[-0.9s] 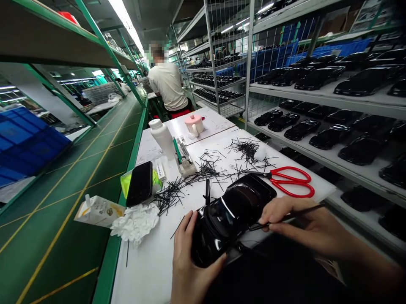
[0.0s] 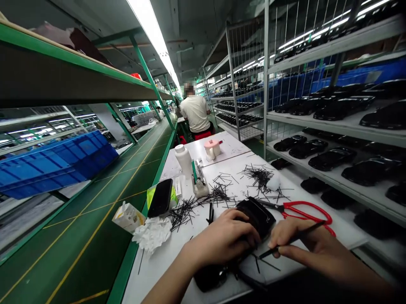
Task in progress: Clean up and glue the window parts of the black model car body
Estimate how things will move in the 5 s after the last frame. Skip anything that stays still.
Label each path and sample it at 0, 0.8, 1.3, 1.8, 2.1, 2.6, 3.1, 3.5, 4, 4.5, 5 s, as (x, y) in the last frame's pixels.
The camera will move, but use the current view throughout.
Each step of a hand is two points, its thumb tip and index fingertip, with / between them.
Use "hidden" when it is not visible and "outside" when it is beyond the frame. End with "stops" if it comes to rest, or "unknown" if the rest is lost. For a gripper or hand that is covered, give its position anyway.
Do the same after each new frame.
black model car body: (241, 236) (233, 230) (225, 230) stops
black tweezers: (293, 238) (264, 196) hidden hidden hidden (245, 194) stops
left hand: (248, 246)/(263, 247) (249, 238)/(253, 226) (248, 230)/(247, 216) (245, 219)/(240, 212) (243, 216)/(241, 211) (247, 221)/(244, 214) (249, 221)/(246, 214) stops
right hand: (277, 252)/(279, 252) (271, 201)/(275, 202) (250, 193)/(250, 192) (246, 193)/(247, 190) (242, 190)/(247, 191) (246, 216)/(253, 221) (247, 216)/(254, 221) (246, 218)/(254, 222) (246, 221)/(254, 224) (252, 219)/(254, 221) (246, 218)/(254, 223)

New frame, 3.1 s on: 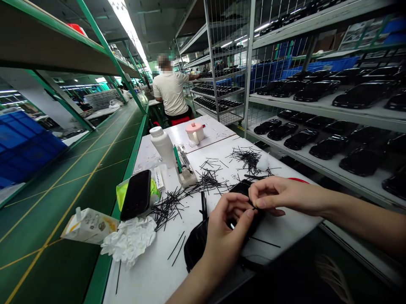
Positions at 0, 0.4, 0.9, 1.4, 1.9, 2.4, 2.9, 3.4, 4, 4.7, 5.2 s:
thin black strip: (252, 205) (253, 206) (253, 207) (254, 206) (253, 206) (256, 209) (256, 211) (256, 216) (257, 214) (261, 223) (264, 229)
left hand: (254, 209)/(249, 201) (255, 210)/(250, 203) (254, 209)/(251, 204) (254, 208)/(248, 203) (254, 208)/(249, 204) (257, 212)/(253, 207) (258, 214)/(247, 214) (259, 217)/(244, 222) (253, 221)/(243, 227) (248, 230)/(248, 229) (250, 233)/(241, 230)
right hand: (254, 205)/(258, 208) (254, 207)/(258, 209) (253, 210)/(258, 211) (257, 206)/(259, 208) (251, 207)/(257, 210) (257, 214)/(261, 210) (257, 215)/(260, 217) (259, 219)/(262, 219) (261, 209)/(266, 215) (264, 214)/(259, 211) (261, 231)/(251, 227)

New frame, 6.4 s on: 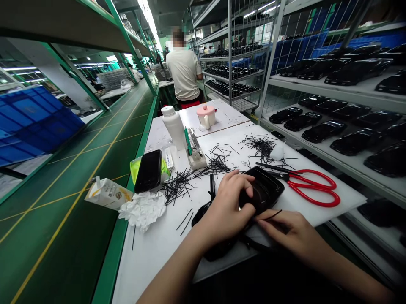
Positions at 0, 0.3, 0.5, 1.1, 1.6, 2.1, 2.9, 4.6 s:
thin black strip: (271, 215) (272, 223) (272, 228) (268, 231) (273, 228) (282, 212) (282, 209) hidden
left hand: (254, 195)/(250, 186) (237, 184)/(230, 179) (234, 181)/(227, 176) (239, 183)/(232, 178) (241, 186)/(241, 183) (271, 225)/(279, 223) (253, 210)/(260, 209) (255, 201)/(248, 202)
right hand: (259, 223)/(252, 226) (259, 227)/(251, 225) (260, 229)/(251, 227) (256, 234)/(248, 232) (262, 235)/(258, 241) (274, 217)/(275, 230) (275, 213)/(270, 222) unknown

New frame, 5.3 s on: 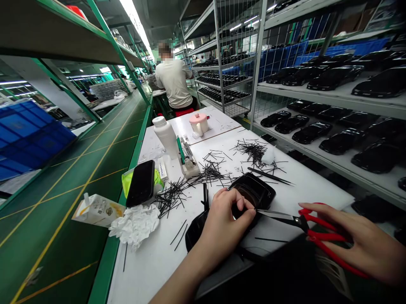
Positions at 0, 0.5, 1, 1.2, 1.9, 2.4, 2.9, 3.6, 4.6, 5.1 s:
red-handled scissors: (311, 228) (312, 228) (307, 229) (306, 228) (312, 182) (309, 184) stops
small translucent glue bottle: (268, 155) (268, 155) (268, 155) (268, 155) (268, 155) (267, 158) (331, 233) (270, 234) (271, 237) (273, 238)
thin black strip: (260, 212) (260, 211) (260, 213) (260, 214) (273, 217) stops
left hand: (252, 212)/(239, 213) (253, 212)/(240, 214) (252, 213)/(239, 214) (254, 214)/(239, 214) (250, 212)/(238, 213) (245, 213)/(236, 214) (243, 216)/(231, 214) (244, 214)/(233, 216) stops
right hand: (313, 238)/(299, 208) (313, 238)/(298, 208) (309, 238)/(295, 209) (308, 236)/(294, 209) (312, 184)/(306, 172) (274, 158)/(263, 153) (316, 215)/(301, 211) (261, 229)/(260, 234) stops

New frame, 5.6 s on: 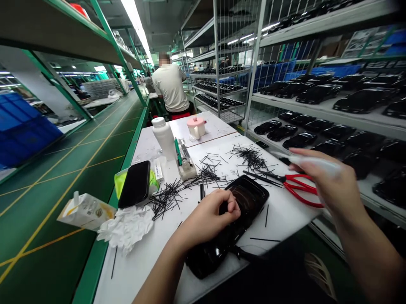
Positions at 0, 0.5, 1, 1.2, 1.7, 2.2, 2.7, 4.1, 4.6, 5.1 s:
black tweezers: (262, 178) (262, 178) (263, 174) (277, 175) (291, 191) (290, 191) (279, 222) (280, 233) (282, 233) (268, 221)
small translucent glue bottle: (281, 182) (285, 158) (283, 164) stops
left hand: (238, 214)/(228, 213) (244, 212)/(235, 213) (248, 214)/(240, 216) (249, 213)/(240, 215) (249, 212)/(239, 213) (252, 214)/(239, 215) (233, 200)/(229, 200) (235, 203)/(234, 203) stops

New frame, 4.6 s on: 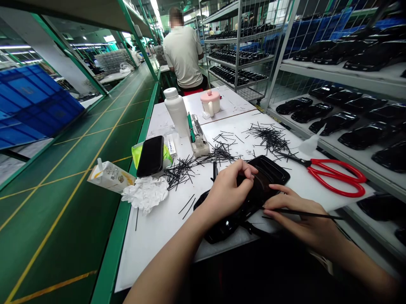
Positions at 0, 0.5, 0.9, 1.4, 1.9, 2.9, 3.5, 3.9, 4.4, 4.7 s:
black tweezers: (301, 214) (286, 201) (286, 202) (291, 201) (364, 153) (267, 146) (309, 145) (321, 228) (315, 233) (314, 234)
left hand: (249, 181)/(249, 181) (250, 181)/(250, 181) (250, 182)/(251, 183) (249, 182)/(250, 183) (249, 181)/(248, 181) (247, 184)/(246, 184) (245, 210)/(267, 205) (246, 201)/(264, 198) stops
right hand: (269, 212)/(269, 216) (263, 205)/(265, 211) (263, 204)/(266, 210) (263, 207)/(265, 211) (304, 165)/(310, 175) (268, 154)/(274, 153) (312, 163)/(316, 160) (287, 229)/(287, 229) (286, 231)/(281, 233) (286, 230)/(280, 234)

